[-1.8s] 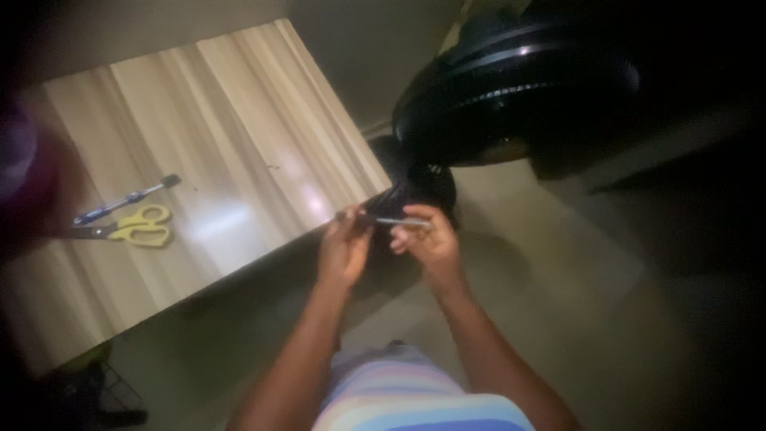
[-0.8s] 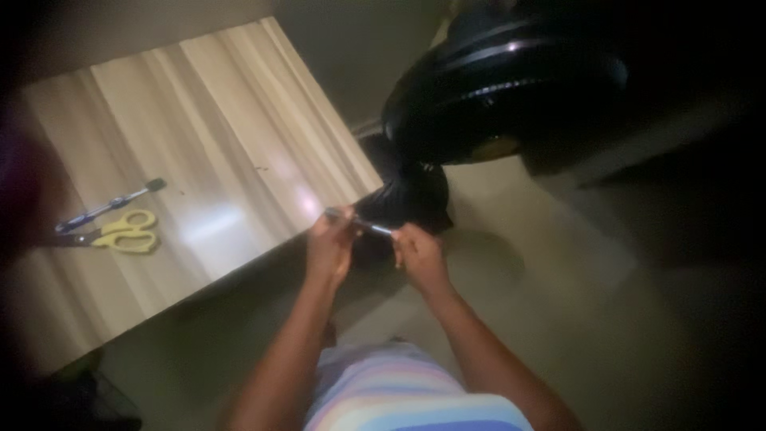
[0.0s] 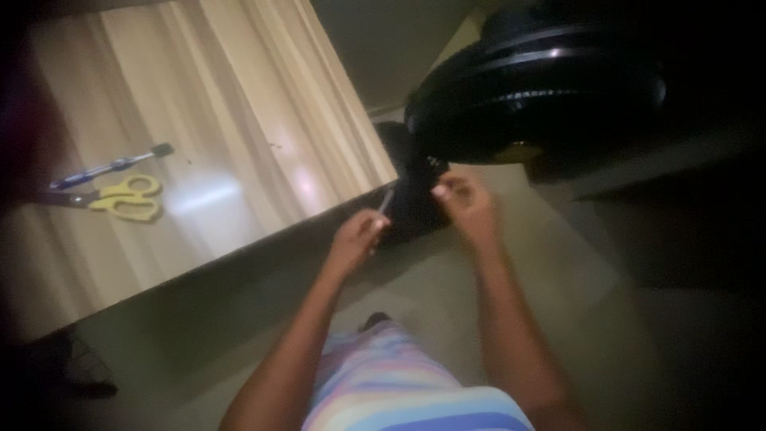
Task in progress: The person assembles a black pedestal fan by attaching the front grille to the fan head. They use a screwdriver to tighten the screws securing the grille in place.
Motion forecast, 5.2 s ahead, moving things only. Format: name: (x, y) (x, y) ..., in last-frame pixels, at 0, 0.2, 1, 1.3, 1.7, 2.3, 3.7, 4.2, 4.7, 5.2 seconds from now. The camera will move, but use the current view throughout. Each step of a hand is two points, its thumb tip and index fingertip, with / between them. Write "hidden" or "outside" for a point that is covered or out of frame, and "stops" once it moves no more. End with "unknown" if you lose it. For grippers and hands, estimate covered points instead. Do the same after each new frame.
screwdriver with dark handle and silver shaft: (381, 213) (364, 203) (365, 166) (367, 165) (365, 167) (358, 161) (386, 106) (384, 103) (391, 108) (394, 112)
black pedestal fan: (535, 99) (535, 99) (552, 97) (537, 97) (540, 106) (540, 107) (607, 128) (545, 147) (553, 154) (559, 159)
left hand: (380, 223)/(384, 226) (376, 204)/(378, 208) (369, 155)/(375, 158) (373, 156)/(378, 158) (370, 154)/(372, 156) (364, 156)/(368, 157) (395, 103)/(396, 111) (394, 107)/(397, 111) (397, 113)/(401, 116) (403, 116)/(405, 120)
right hand: (440, 187)/(449, 178) (507, 143)/(550, 102) (560, 130)/(641, 36) (557, 129)/(642, 32) (556, 135)/(653, 45) (560, 128)/(645, 61) (636, 174)/(713, 165) (578, 214)/(644, 217) (541, 165)/(613, 125) (545, 165)/(612, 131)

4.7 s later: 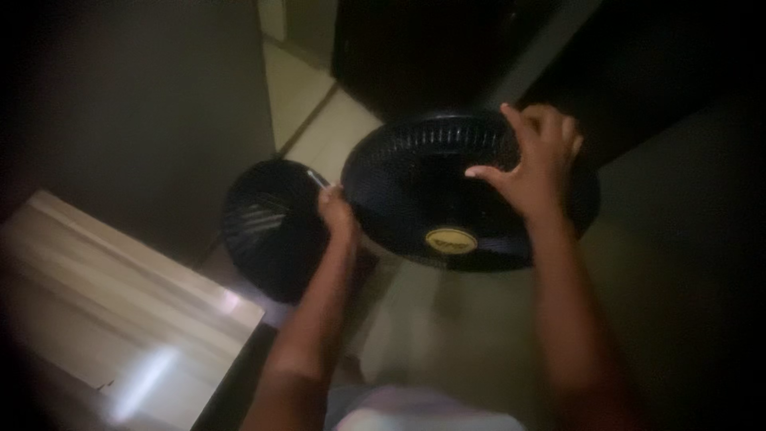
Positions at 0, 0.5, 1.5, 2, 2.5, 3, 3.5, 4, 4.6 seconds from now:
screwdriver with dark handle and silver shaft: (326, 188) (331, 188) (347, 198) (352, 196) (355, 197) (356, 197) (358, 196) (363, 200) (360, 202)
black pedestal fan: (468, 190) (477, 193) (480, 184) (479, 185) (483, 183) (484, 183) (487, 182) stops
left hand: (334, 189)/(339, 187) (340, 186)/(345, 188) (343, 200)/(343, 200) (346, 198)/(345, 194) (350, 199)/(347, 193) (352, 199)/(349, 195) (354, 199)/(352, 196) (360, 201)/(369, 202) (354, 200)/(368, 207)
right hand: (474, 178)/(510, 110) (476, 179)/(512, 116) (491, 165)/(524, 110) (491, 167)/(525, 112) (498, 165)/(530, 114) (496, 170)/(528, 118) (499, 168)/(532, 114) (502, 171)/(539, 122) (503, 175)/(539, 126)

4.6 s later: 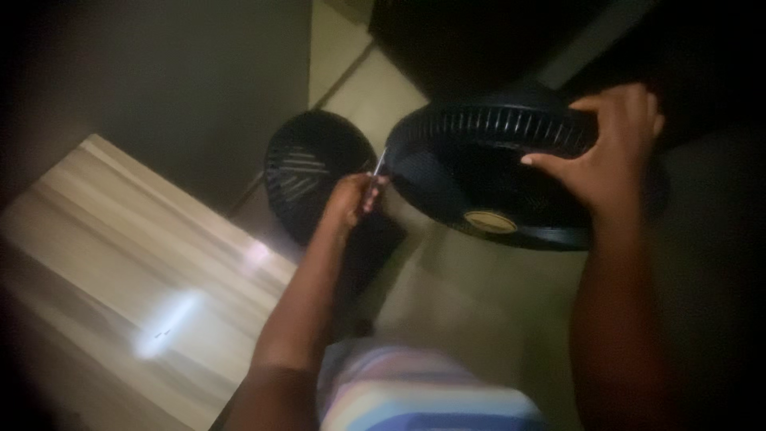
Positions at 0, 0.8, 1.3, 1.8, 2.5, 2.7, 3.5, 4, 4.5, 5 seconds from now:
left hand: (368, 173)/(382, 182) (374, 179)/(373, 184) (375, 187)/(375, 196) stops
right hand: (534, 161)/(582, 113) (530, 163)/(577, 116) (534, 161)/(576, 114) (529, 163)/(574, 116) (534, 166)/(575, 119) (530, 169)/(576, 121) (534, 171)/(576, 124) stops

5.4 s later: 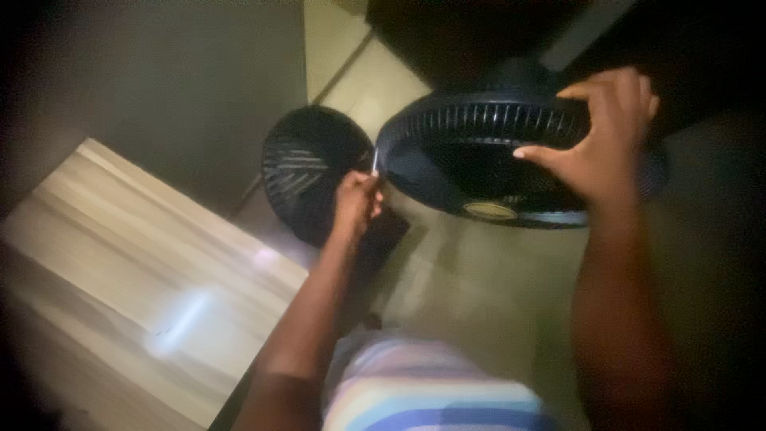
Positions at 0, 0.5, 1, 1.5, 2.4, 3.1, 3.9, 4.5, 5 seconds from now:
right hand: (530, 152)/(571, 104) (529, 153)/(572, 106) (521, 156)/(567, 103) (525, 153)/(567, 100) (520, 157)/(565, 107) (522, 157)/(563, 105) (521, 154)/(560, 104) (515, 154)/(557, 105) (513, 154)/(554, 105)

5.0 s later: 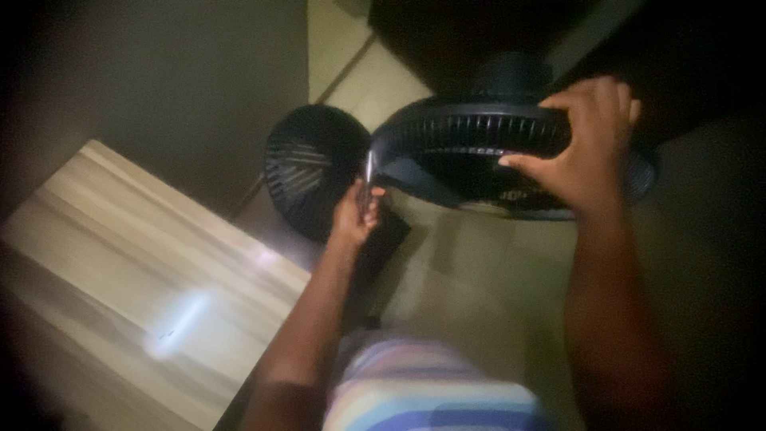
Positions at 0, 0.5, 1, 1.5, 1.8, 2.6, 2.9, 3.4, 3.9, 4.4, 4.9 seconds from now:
left hand: (357, 181)/(375, 195) (356, 181)/(375, 196) (356, 182)/(372, 195) (355, 184)/(367, 190) (366, 185)/(364, 193) (361, 184)/(372, 194) (367, 184)/(369, 195) (366, 188)/(370, 194) (372, 192)/(366, 196) (368, 192)/(369, 193) (361, 190)/(369, 191)

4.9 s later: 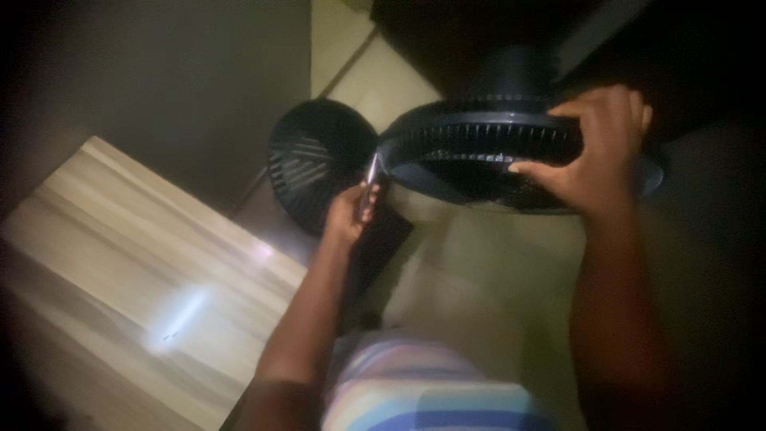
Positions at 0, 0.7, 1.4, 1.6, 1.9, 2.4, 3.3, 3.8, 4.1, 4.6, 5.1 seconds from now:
left hand: (363, 185)/(371, 187) (367, 185)/(367, 188) (366, 182)/(374, 188) (367, 182)/(379, 192) (374, 183)/(374, 189) (370, 187)/(363, 188) (381, 183)/(367, 171) (396, 188)/(374, 150) (394, 185)/(373, 150) (377, 173)/(378, 164) (365, 173)/(381, 181)
right hand: (519, 162)/(561, 119) (516, 164)/(556, 118) (517, 167)/(557, 122) (517, 164)/(558, 118) (520, 167)/(559, 121) (517, 168)/(559, 123) (516, 170)/(561, 128) (511, 174)/(553, 127) (518, 173)/(552, 122) (507, 168)/(539, 125) (510, 169)/(544, 126)

